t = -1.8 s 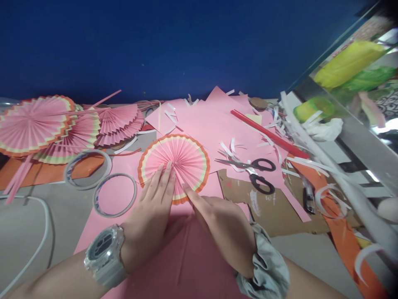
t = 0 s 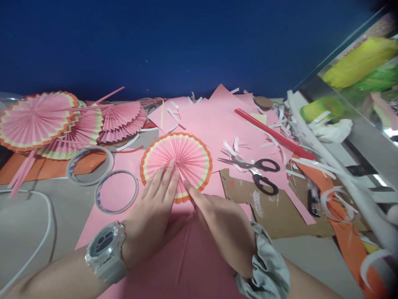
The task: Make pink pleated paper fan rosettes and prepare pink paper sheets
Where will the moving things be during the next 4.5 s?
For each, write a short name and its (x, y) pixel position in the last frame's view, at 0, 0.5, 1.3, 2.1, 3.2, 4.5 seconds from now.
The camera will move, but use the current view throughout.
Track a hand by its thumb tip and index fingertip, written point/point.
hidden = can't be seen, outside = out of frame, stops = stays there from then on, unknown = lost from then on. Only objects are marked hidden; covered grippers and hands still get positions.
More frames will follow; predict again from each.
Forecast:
pink pleated rosette with orange rim and handle: (177, 166) (177, 166) (187, 173) (188, 217) (181, 230) (187, 230)
left hand: (188, 213)/(179, 175) (183, 210)/(177, 171) (180, 207)/(176, 177) (172, 270)/(187, 234) (188, 295)/(191, 235) (181, 231)/(191, 216)
right hand: (206, 205)/(188, 184) (199, 202)/(188, 185) (209, 222)/(202, 225) (264, 204)/(254, 199) (240, 224)/(226, 223) (230, 220)/(220, 228)

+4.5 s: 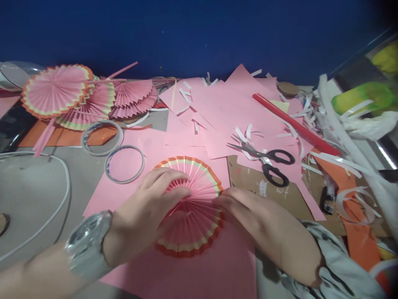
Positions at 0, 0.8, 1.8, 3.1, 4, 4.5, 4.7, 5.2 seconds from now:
left hand: (181, 206)/(192, 194) (187, 197)/(192, 199) (179, 196)/(186, 204) (183, 199)/(186, 205) stops

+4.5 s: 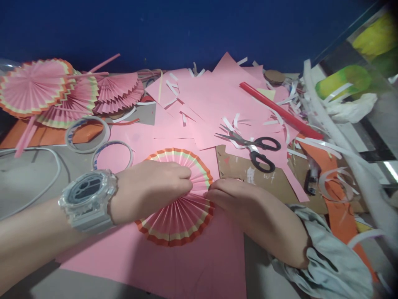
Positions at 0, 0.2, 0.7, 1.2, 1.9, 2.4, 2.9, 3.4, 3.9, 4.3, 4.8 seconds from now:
left hand: (173, 190)/(175, 197) (174, 190)/(175, 196) (176, 189)/(176, 196) (193, 184)/(189, 191) (174, 181)/(174, 186) (169, 202)/(174, 167) (170, 212)/(171, 171) (172, 214)/(170, 172) stops
right hand: (220, 198)/(222, 213) (216, 202)/(218, 212) (210, 196)/(217, 206) (213, 192)/(213, 196) (218, 191)/(213, 196) (224, 193)/(219, 197) (204, 192)/(200, 192) (192, 191)/(188, 192) (193, 192)/(186, 191) (198, 192)/(193, 194) (216, 193)/(214, 197)

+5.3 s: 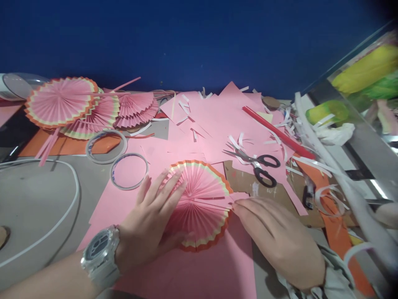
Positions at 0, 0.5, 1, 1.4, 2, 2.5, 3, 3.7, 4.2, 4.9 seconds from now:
pink pleated rosette with orange rim and handle: (193, 203) (195, 204) (195, 203) (195, 195) (188, 196) (186, 197) (189, 197) (189, 197) (189, 197) (148, 171)
thin roll of double-sided tape: (129, 171) (129, 171) (129, 171) (129, 171) (131, 172) (149, 197) (162, 212) (139, 190) (109, 184) (82, 183)
short white strip of tape: hidden hidden hidden hidden hidden hidden (186, 189) (245, 225) (283, 249) (290, 242)
left hand: (183, 225)/(186, 184) (183, 223)/(187, 191) (177, 217)/(186, 195) (161, 205)/(171, 189) (136, 186)/(135, 189) (119, 233)/(141, 234) (140, 230)/(156, 231) (130, 224)/(139, 221) (137, 216)/(145, 194) (178, 206)/(181, 187)
right hand: (252, 219)/(235, 209) (258, 236)/(234, 228) (260, 236)/(235, 226) (234, 200)/(229, 200) (199, 193)/(194, 189) (191, 187)/(186, 182) (197, 186)/(202, 195) unknown

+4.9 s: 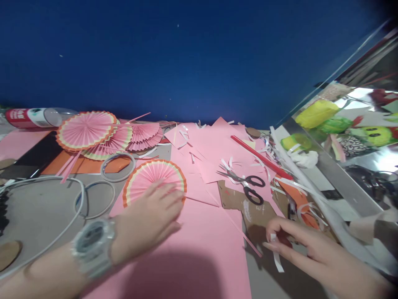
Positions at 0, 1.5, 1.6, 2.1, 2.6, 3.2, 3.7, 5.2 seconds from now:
thin pink paper stick: (245, 237) hidden hidden (198, 253) (191, 235) (189, 240) (191, 242) (193, 254)
short white strip of tape: (276, 253) (243, 216) (244, 216) (236, 207) (198, 208) (226, 212) (205, 219) (206, 224)
left hand: (180, 220)/(183, 203) (209, 228)/(209, 234) (200, 230)/(202, 236) (194, 246)/(195, 259) (207, 230)/(206, 251) (205, 216)/(219, 220) (210, 227)/(219, 227) (209, 231)/(210, 244)
right hand: (269, 237)/(274, 246) (247, 202)/(248, 210) (249, 202)/(250, 210) (239, 198)/(232, 195) (234, 213)/(214, 209) (232, 196)/(231, 202) (207, 208)/(209, 213) (206, 212)/(207, 215)

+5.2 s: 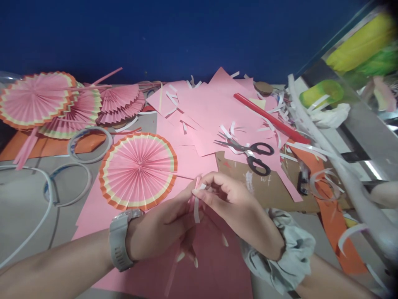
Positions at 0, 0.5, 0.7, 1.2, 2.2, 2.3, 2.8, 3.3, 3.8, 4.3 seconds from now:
left hand: (202, 212)/(203, 224) (201, 212)/(203, 223) (201, 211)/(203, 222) (202, 215)/(215, 208) (201, 213)/(214, 191) (201, 214)/(214, 192) (202, 214)/(214, 195) (202, 216)/(209, 192) (203, 219)/(213, 193) (203, 218)/(211, 191)

